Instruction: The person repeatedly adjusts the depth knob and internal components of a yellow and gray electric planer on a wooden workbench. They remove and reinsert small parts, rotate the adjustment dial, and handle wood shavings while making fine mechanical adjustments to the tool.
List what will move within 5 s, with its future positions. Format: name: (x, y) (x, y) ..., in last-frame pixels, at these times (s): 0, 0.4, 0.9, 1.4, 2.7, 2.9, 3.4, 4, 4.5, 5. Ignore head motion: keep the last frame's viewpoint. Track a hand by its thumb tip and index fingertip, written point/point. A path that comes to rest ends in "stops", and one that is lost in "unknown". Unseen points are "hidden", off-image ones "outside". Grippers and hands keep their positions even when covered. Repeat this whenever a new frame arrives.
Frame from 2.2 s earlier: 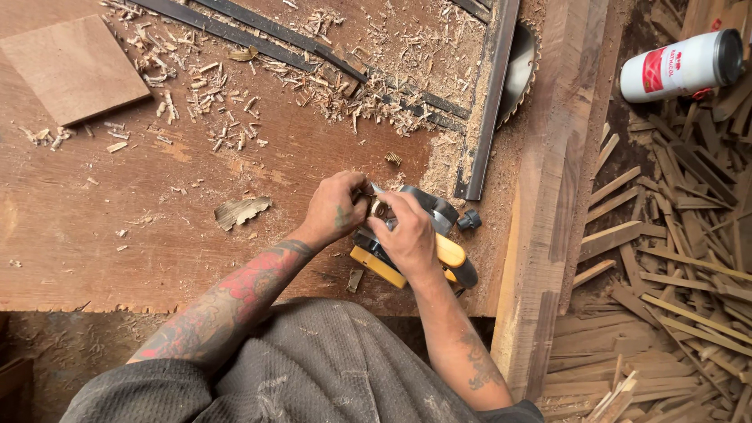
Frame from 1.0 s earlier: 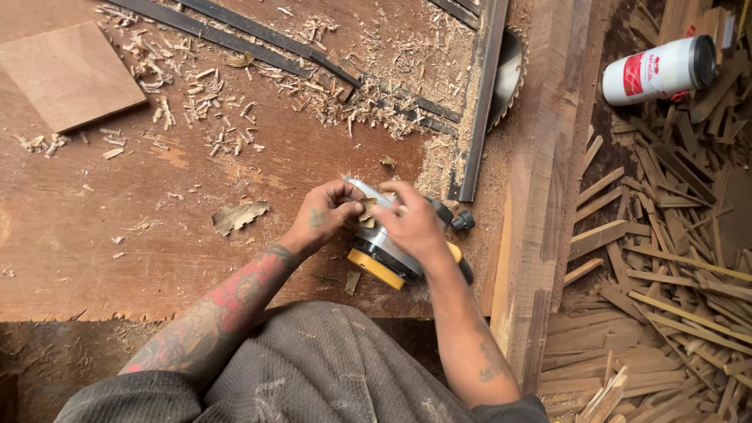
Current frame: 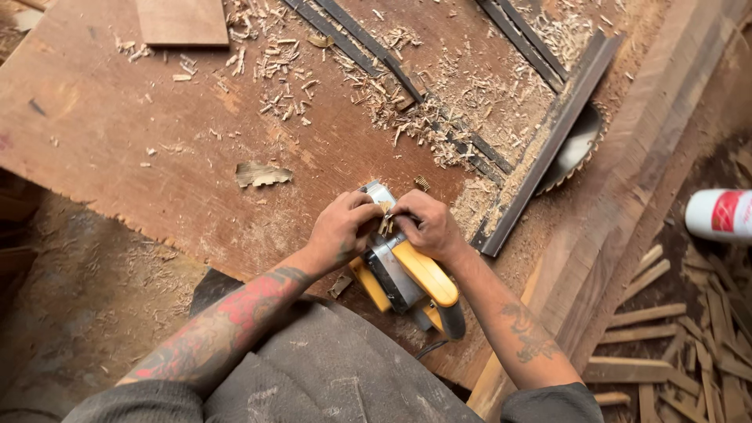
left hand: (380, 225)/(384, 211) (387, 225)/(384, 211) (390, 223)/(383, 214) (396, 221)/(389, 212) (394, 247)/(394, 206) (388, 246)/(394, 212) (376, 239)/(385, 219) (388, 229)/(396, 219) (385, 240)/(400, 212) (384, 232)/(391, 208)
right hand: (394, 214)/(392, 210) (398, 217)/(397, 209) (415, 236)/(410, 208) (402, 226)/(396, 205) (407, 232)/(405, 199) (401, 236)/(400, 216) (392, 240)/(390, 215) (391, 239)/(390, 217) (391, 244)/(398, 222) (400, 243)/(395, 226)

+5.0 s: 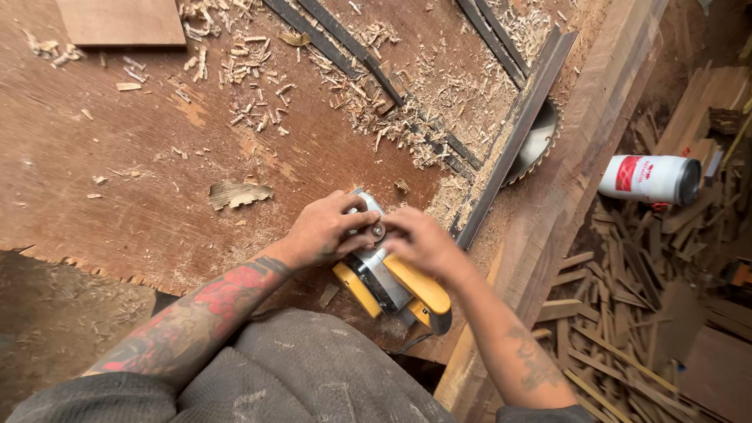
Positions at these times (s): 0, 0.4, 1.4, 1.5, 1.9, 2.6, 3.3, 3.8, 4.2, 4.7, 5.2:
black depth knob: (455, 266) (455, 266) (455, 266) (455, 266) (455, 266) (455, 266) (455, 266) (455, 266) (445, 269) (394, 233) (392, 234)
small brown cardboard scrap: (402, 186) (399, 200) (389, 240) (389, 242) (368, 221) (365, 229) (362, 229) (365, 227) hidden hidden hidden
left hand: (371, 240)/(377, 216) (376, 237)/(377, 215) (384, 244)/(389, 233) (383, 241)/(387, 235) (361, 211)/(373, 198) (368, 231)/(373, 219) (369, 241)/(371, 213) (361, 231)/(365, 221) (370, 232)/(372, 220) (381, 234)/(382, 214) (390, 238)/(389, 216)
right hand: (383, 247)/(377, 229) (388, 184)/(393, 174) (389, 229)/(386, 222) (392, 232)/(387, 221) (374, 211)/(376, 200) (367, 216)/(364, 211) (367, 217)/(361, 213) (464, 237)/(463, 227) (434, 273)/(445, 251) (403, 247)/(390, 214) (404, 251)/(388, 222)

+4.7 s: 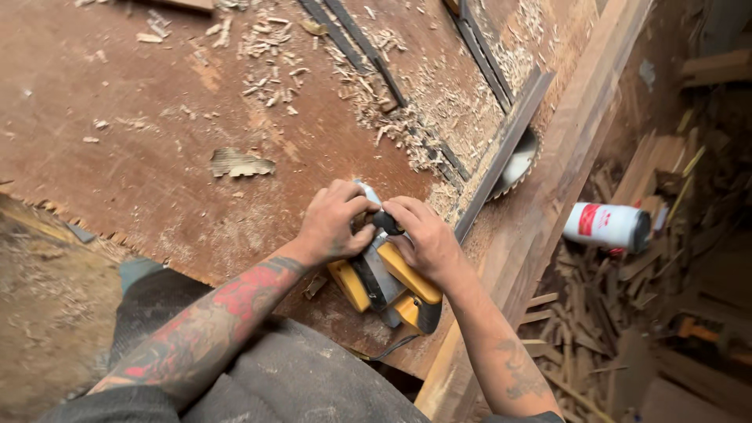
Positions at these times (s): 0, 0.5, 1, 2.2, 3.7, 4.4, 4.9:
yellow and gray electric planer: (383, 268) (383, 266) (382, 265) (385, 253) (386, 292) (376, 283) (383, 292)
black depth knob: (387, 222) (376, 216) (396, 227) (403, 255) (371, 247) (383, 264) (391, 275)
left hand: (372, 226)/(375, 205) (380, 229)/(382, 207) (389, 241)/(393, 214) (361, 244)/(360, 208) (351, 281)/(371, 270) (375, 265)/(397, 240) (366, 275)/(387, 258)
right hand: (393, 239)/(385, 203) (394, 242)/(382, 211) (389, 244)/(409, 217) (418, 237)/(419, 216) (343, 248)/(357, 219) (350, 235)/(348, 202) (423, 239)/(429, 228)

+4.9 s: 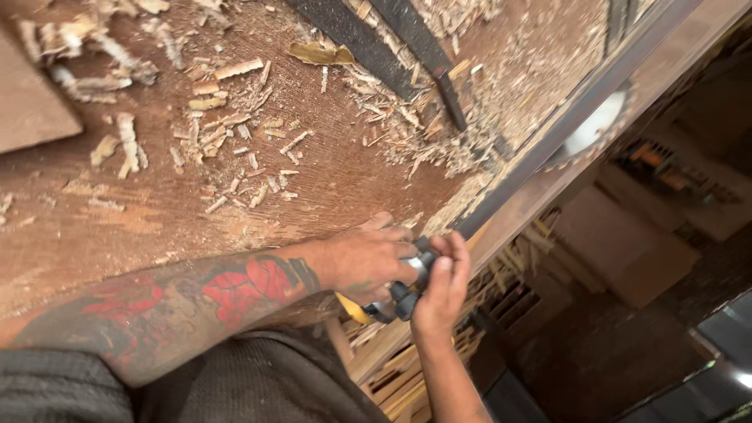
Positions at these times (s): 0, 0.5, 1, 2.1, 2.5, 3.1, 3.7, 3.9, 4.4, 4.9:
yellow and gray electric planer: (394, 286) (400, 277) (394, 288) (394, 287) (389, 289) (380, 293) (391, 288) stops
left hand: (382, 299)/(404, 282) (397, 298)/(416, 280) (374, 301)/(398, 280) (394, 313)/(411, 294) (375, 299)/(405, 284) (393, 305)/(419, 288) (377, 292)/(410, 281) (380, 288)/(414, 279) (380, 293)/(407, 284) (386, 298)/(406, 289)
right hand: (444, 263)/(451, 236) (356, 328)/(356, 289) (432, 265)/(450, 232) (371, 319)/(379, 270) (436, 271)/(448, 239) (401, 281)/(424, 236) (388, 307)/(423, 274) (388, 300)/(417, 279) (388, 301)/(417, 284) (362, 323)/(373, 275)

